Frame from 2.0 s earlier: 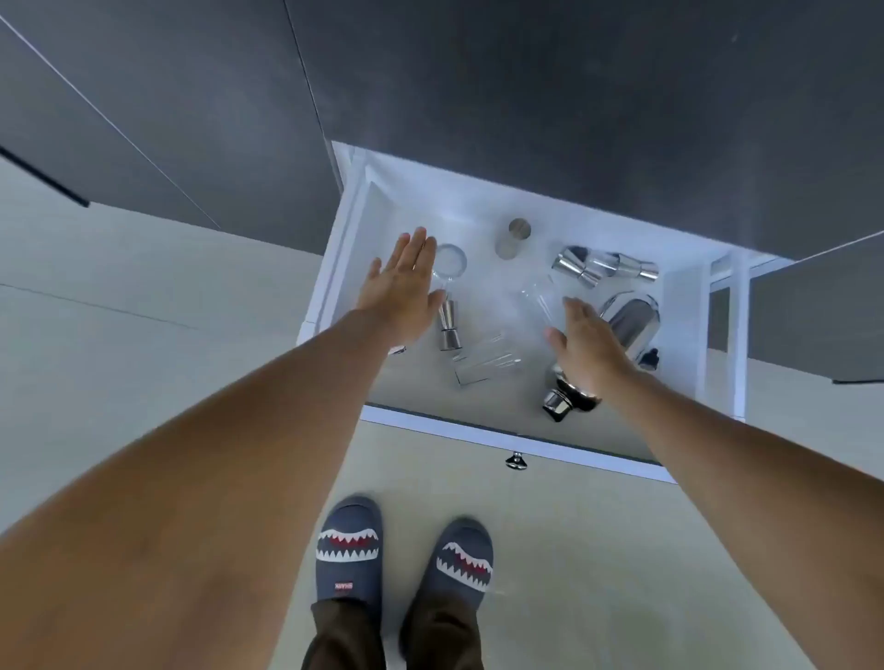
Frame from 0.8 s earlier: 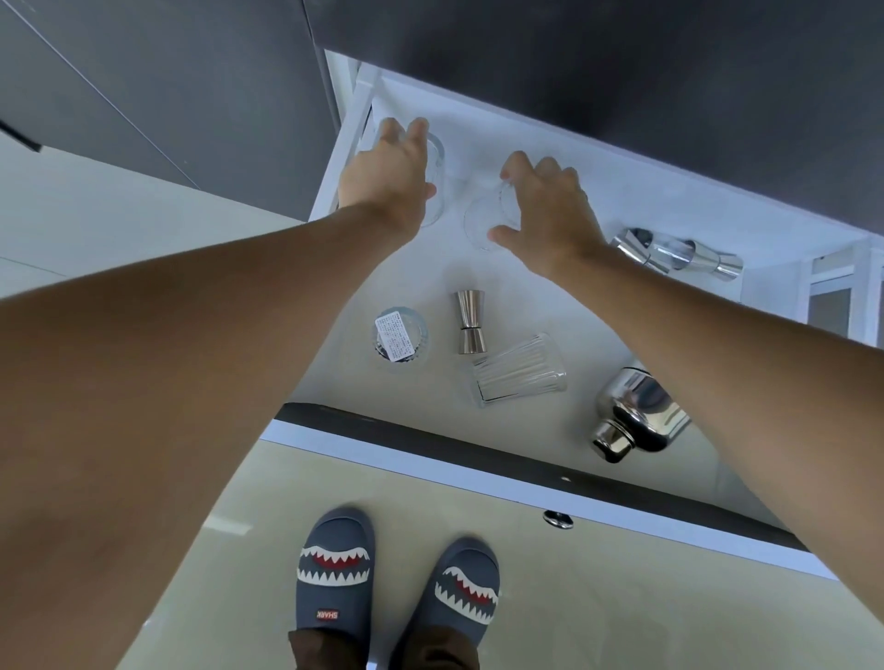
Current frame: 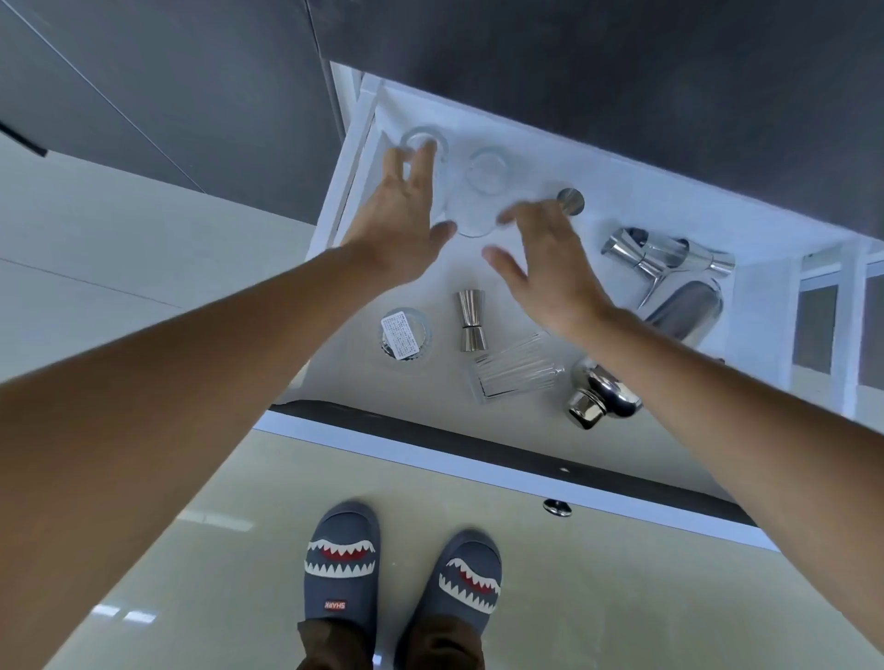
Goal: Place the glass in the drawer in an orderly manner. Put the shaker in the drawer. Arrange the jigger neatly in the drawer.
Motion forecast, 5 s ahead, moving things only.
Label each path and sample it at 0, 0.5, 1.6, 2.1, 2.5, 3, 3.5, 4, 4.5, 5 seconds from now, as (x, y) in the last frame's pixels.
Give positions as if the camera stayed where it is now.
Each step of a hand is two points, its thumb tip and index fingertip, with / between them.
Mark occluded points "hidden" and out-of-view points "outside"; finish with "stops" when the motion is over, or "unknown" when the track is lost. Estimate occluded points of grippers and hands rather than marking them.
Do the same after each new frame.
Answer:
clear glass with white label: (405, 333) (406, 329) (412, 222) stops
clear ribbed glass: (519, 369) (497, 377) (477, 242) (471, 245) stops
steel cocktail shaker: (652, 345) (652, 345) (652, 345) (652, 345) (680, 366) (659, 386) (592, 412) (470, 406) (460, 380) (460, 380)
steel jigger: (471, 321) (471, 321) (471, 321) (471, 321) (471, 321) (471, 321) (471, 321) (471, 321) (471, 321) (542, 316)
left hand: (450, 221)/(429, 135) (404, 373)/(417, 301) (414, 242)/(393, 195) (419, 253)/(387, 175) (579, 394)/(560, 337) (608, 410)/(613, 347) (543, 416)/(569, 365) (444, 387)/(441, 373) (466, 330)/(481, 323) (500, 318)/(517, 322)
right hand: (487, 254)/(500, 225) (510, 402)/(498, 344) (458, 273)/(486, 228) (472, 282)/(503, 236) (718, 295)/(729, 283) (649, 358)/(682, 307) (606, 429)/(610, 354) (504, 427)/(520, 394) (551, 349)/(555, 341) (616, 286)/(629, 247)

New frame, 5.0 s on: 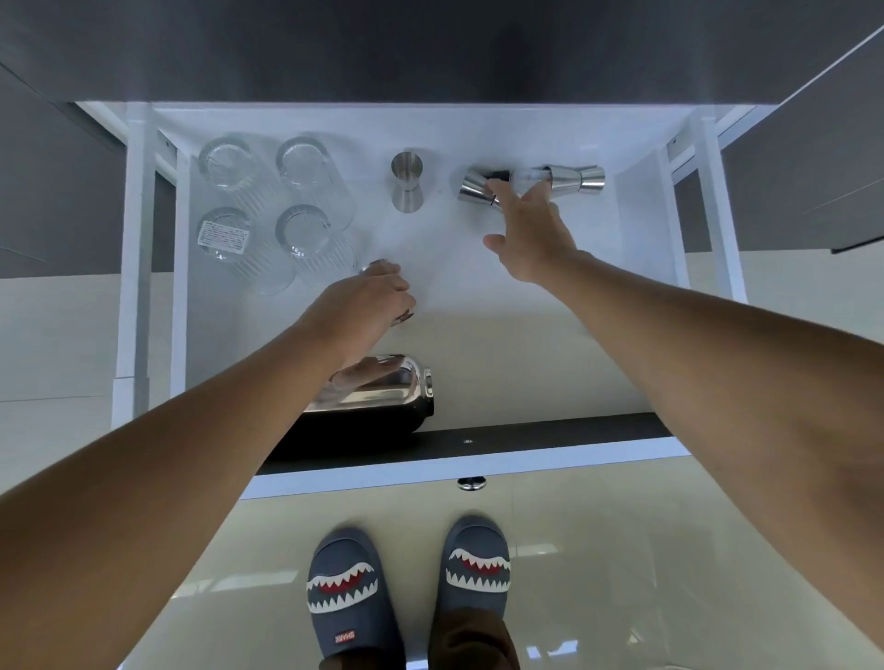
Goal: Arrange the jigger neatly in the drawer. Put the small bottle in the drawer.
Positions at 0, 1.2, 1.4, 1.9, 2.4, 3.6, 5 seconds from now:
steel jigger: (391, 293) (415, 234) (415, 233) (415, 231) (417, 231) (425, 209) (425, 209)
steel jigger: (576, 180) (576, 180) (572, 206) (479, 228) (464, 231) (469, 205) (469, 205)
small dropper bottle with black cap: (519, 178) (519, 178) (519, 178) (519, 178) hidden (548, 193) (623, 43)
small dropper bottle with black cap: (609, 299) (609, 299) (609, 299) (609, 299) (609, 299) (605, 204) (668, 57)
white drawer with dark front: (425, 304) (425, 304) (425, 304) (425, 304) (425, 304) (425, 304) (465, 317)
left hand: (377, 306)/(403, 304) (441, 251)/(416, 211) (438, 245)/(420, 212) (437, 244)/(421, 210) (441, 246)/(418, 209) (521, 223)/(519, 189) (348, 466)/(253, 471)
right hand: (493, 234)/(493, 191) (552, 197)/(535, 152) (588, 221)/(580, 191) (483, 239)/(492, 214) (472, 254)/(466, 202) (565, 236)/(570, 210) (570, 441)/(656, 451)

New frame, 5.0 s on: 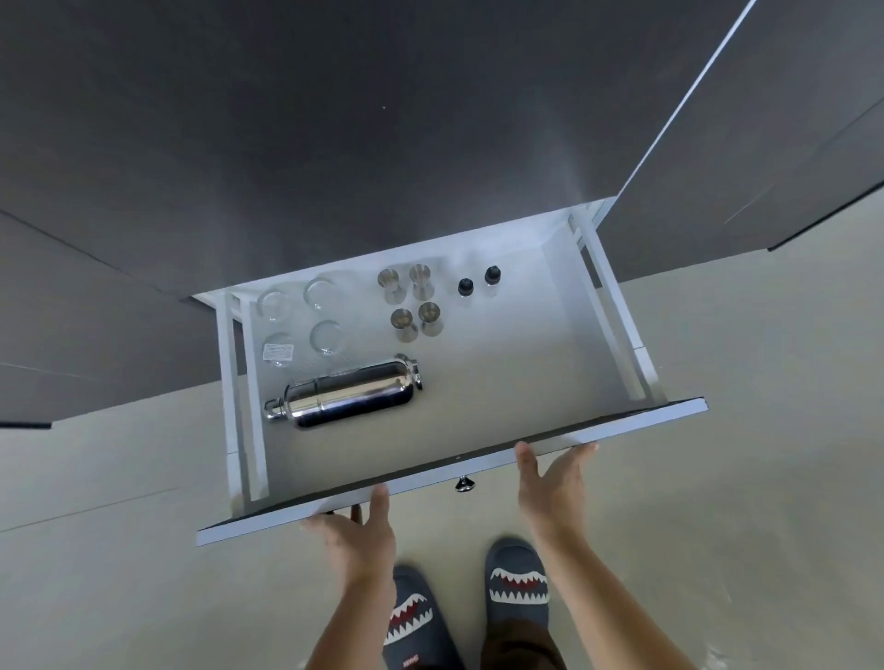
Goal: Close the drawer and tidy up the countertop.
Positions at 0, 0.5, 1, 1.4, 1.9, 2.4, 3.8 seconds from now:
white drawer with dark front: (442, 373) (423, 342) (408, 292) (400, 274) (395, 273) (370, 262) (370, 262)
left hand: (380, 486)/(319, 502) (362, 411)/(300, 443) (341, 323)/(295, 349) (322, 274)/(309, 286) (318, 278)/(313, 271) (327, 290)/(290, 261) unknown
right hand: (522, 444)/(590, 442) (506, 375)/(572, 376) (482, 288)/(542, 295) (463, 250)/(475, 246) (449, 250)/(465, 252) (491, 247)/(519, 198) unknown

